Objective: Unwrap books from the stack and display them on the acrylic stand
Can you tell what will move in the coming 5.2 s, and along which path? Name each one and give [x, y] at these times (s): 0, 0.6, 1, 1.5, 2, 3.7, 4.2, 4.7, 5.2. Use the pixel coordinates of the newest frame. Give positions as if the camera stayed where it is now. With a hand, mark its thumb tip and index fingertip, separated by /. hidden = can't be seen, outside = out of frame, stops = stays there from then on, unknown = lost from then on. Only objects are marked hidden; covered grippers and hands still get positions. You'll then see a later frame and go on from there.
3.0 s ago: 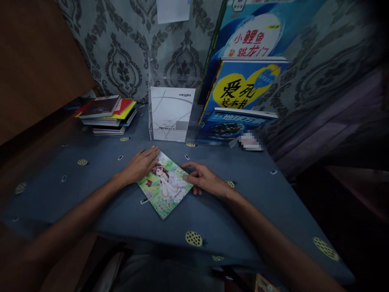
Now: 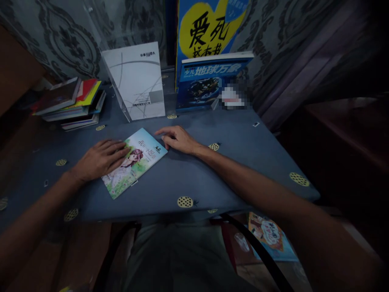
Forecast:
green book with a girl on the cover: [132, 161] [130, 160] [131, 160] [132, 153] [132, 148] [138, 160] [150, 147] [181, 138] [200, 114]
left hand: [127, 160]/[133, 154] [155, 159]/[154, 152] [154, 165]/[152, 152] [131, 184]/[128, 163] [136, 177]/[133, 163] [132, 135]/[131, 135] [135, 131]/[135, 126] [161, 120]/[165, 116] [184, 93]/[181, 95]
right hand: [164, 137]/[153, 135] [162, 133]/[154, 131] [158, 143]/[156, 148] [157, 153]/[156, 146] [151, 155]/[149, 151] [156, 150]/[158, 133] [161, 131]/[163, 135] [193, 114]/[193, 119] [218, 91]/[220, 100]

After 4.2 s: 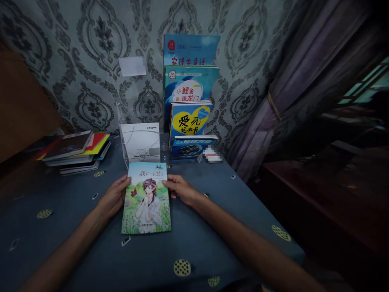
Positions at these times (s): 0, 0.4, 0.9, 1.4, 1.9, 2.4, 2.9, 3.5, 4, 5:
green book with a girl on the cover: [147, 196] [175, 189] [189, 170] [189, 150] [189, 134] [190, 133] [188, 145] stops
left hand: [135, 180]/[135, 175] [159, 172]/[162, 168] [178, 155]/[175, 155] [177, 138]/[175, 136] [177, 126]/[176, 122] [176, 126]/[177, 121] [175, 137]/[173, 136] [174, 139]/[174, 139] [173, 140]/[174, 141] [174, 142]/[173, 143]
right hand: [159, 183]/[159, 185] [184, 171]/[184, 173] [200, 157]/[202, 161] [201, 139]/[202, 142] [205, 126]/[202, 128] [205, 126]/[203, 128] [203, 141]/[203, 141] [204, 140]/[202, 138] [205, 140]/[201, 139] [206, 142]/[203, 141]

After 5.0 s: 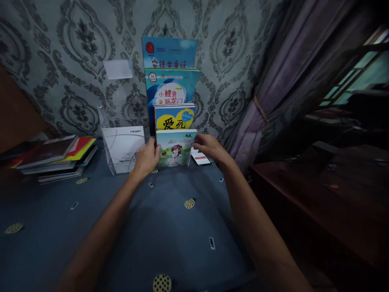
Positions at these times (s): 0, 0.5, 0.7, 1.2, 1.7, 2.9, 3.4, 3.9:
white Vatti booklet: [125, 149] [126, 150] [128, 150] [137, 145] [160, 141] hidden hidden hidden
left hand: [158, 146]/[157, 146] [139, 135]/[140, 132] [126, 130]/[127, 124] [131, 128]/[134, 127] [158, 125]/[160, 129] [159, 156]/[158, 151] [159, 153]/[158, 152] [159, 151]/[158, 151]

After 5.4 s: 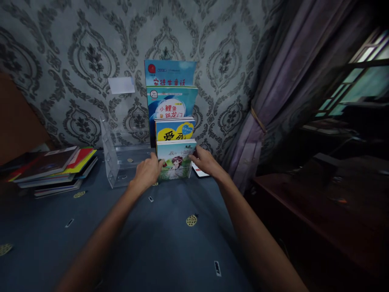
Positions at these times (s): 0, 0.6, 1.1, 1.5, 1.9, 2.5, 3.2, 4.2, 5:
dark purple-blue book with gold title: [47, 163] [47, 163] [47, 163] [47, 163] [47, 163] [47, 163] [47, 163] [48, 163] [44, 179]
left hand: [162, 160]/[155, 160] [163, 136]/[153, 121] [164, 135]/[156, 120] [163, 136]/[156, 120] [164, 136]/[157, 121] [137, 158]/[138, 148] [92, 174]/[100, 169] [55, 179]/[55, 164] [42, 201]/[53, 186]
right hand: [190, 155]/[188, 152] [189, 126]/[195, 118] [187, 123]/[188, 114] [186, 124]/[189, 115] [186, 123]/[188, 115] [202, 142]/[201, 134] [137, 212]/[132, 212] [136, 213]/[130, 216] [135, 214]/[129, 217]

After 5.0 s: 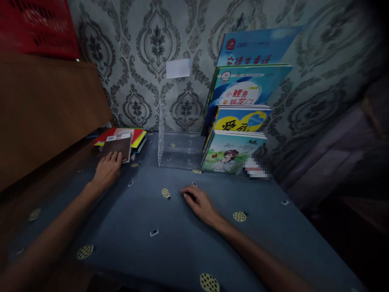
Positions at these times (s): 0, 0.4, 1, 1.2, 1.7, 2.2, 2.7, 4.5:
dark purple-blue book with gold title: [117, 148] [129, 172] [152, 209] [153, 210] [152, 209] [155, 209] [151, 208] [153, 200]
left hand: [116, 164]/[121, 155] [137, 187]/[135, 186] [157, 201]/[163, 191] [150, 186]/[155, 177] [142, 179]/[147, 174] [140, 180]/[145, 173] [140, 180]/[146, 176] [139, 199]/[151, 195]
right hand: [184, 194]/[177, 194] [157, 183]/[157, 183] [163, 200]/[160, 189] [165, 201]/[162, 189] [157, 200]/[152, 191] [146, 186]/[142, 176] [158, 211]/[156, 193] [176, 225]/[174, 201]

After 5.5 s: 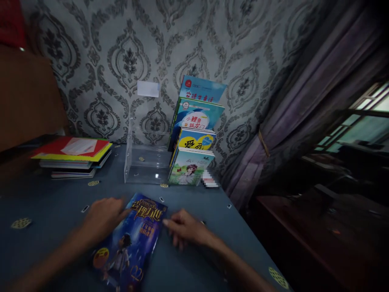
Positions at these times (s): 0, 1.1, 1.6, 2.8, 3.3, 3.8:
left hand: [129, 207]/[123, 211] [145, 184]/[149, 184] [163, 161]/[168, 149] [175, 157]/[178, 138] [134, 202]/[141, 197] [125, 197]/[129, 193]
right hand: [161, 217]/[172, 231] [190, 138]/[189, 129] [213, 133]/[209, 135] [215, 135]/[208, 140] [165, 229]/[158, 216] [152, 213]/[147, 206]

